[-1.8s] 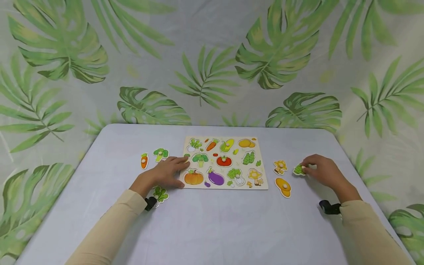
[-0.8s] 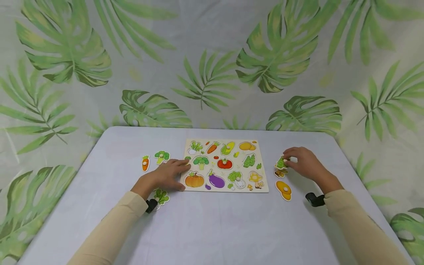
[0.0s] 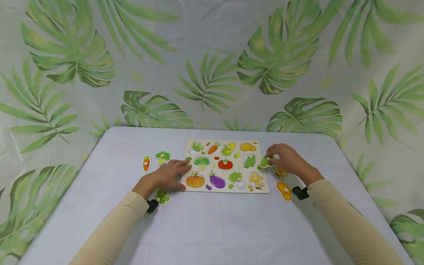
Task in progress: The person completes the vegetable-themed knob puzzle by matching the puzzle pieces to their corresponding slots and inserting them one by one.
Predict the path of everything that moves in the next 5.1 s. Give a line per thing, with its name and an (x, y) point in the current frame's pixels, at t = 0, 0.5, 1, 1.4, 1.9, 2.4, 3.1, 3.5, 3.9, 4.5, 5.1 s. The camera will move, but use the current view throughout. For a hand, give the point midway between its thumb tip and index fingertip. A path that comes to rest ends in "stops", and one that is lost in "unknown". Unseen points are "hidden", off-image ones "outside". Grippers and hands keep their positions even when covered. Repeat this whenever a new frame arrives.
green pea pod puzzle piece: (266, 162) (255, 161) (251, 162) stops
right hand: (268, 159) (259, 159) (254, 160) (253, 159) (253, 161) (251, 160) (251, 162) (251, 161) (251, 161) (262, 158) (283, 166)

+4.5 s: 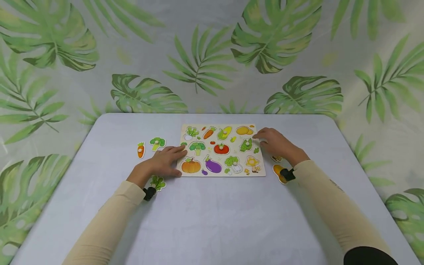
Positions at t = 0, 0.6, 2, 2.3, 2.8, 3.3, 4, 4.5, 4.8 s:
yellow mushroom puzzle piece: (277, 158) (277, 158) (277, 155) (277, 155) (277, 154) (272, 151) (258, 160) (254, 164) (254, 164)
right hand: (258, 141) (280, 148) (280, 153) (280, 153) (280, 152) (273, 150) (259, 160) (255, 165) (255, 166)

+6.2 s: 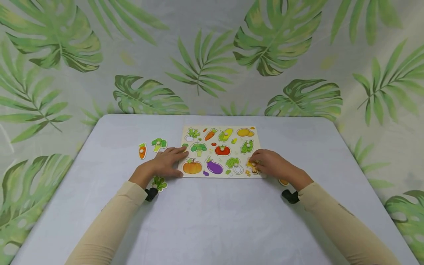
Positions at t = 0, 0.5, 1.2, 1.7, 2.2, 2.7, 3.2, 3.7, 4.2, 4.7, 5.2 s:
potato puzzle piece: (283, 180) (283, 180) (280, 174) (280, 175) (280, 175) (281, 172) (275, 156) (266, 137) (254, 135) (246, 134) (246, 133)
right hand: (255, 165) (275, 165) (284, 176) (283, 175) (283, 176) (284, 172) (277, 156) (268, 137) (258, 133) (252, 133) (248, 133)

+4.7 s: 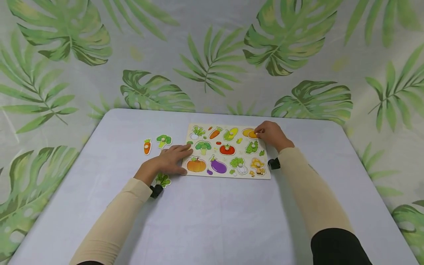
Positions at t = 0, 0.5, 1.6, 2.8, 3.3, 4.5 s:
right hand: (257, 134) (254, 133) (252, 131) (263, 160) stops

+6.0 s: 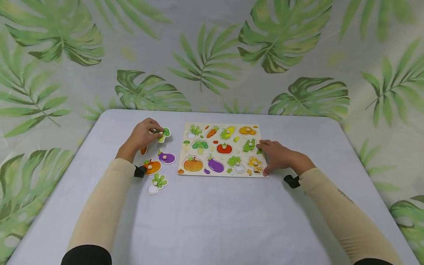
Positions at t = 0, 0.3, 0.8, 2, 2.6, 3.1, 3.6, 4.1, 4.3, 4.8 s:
broccoli puzzle piece: (163, 134) (172, 136) (190, 148) (194, 148) (196, 148) (200, 147) stops
left hand: (166, 134) (176, 136) (193, 149) (198, 147) (199, 147) (202, 146) (202, 144) (181, 151) (172, 155) (170, 159)

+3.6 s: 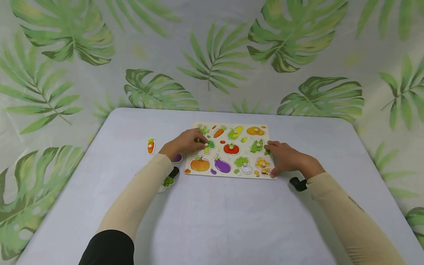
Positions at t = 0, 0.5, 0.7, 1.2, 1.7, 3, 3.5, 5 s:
purple eggplant puzzle piece: (176, 158) (176, 158) (176, 158) (173, 157) (173, 157) (195, 157) (213, 164) (222, 166)
left hand: (209, 144) (188, 150) (179, 154) (177, 158) (176, 157) (198, 157) (216, 162) (225, 165)

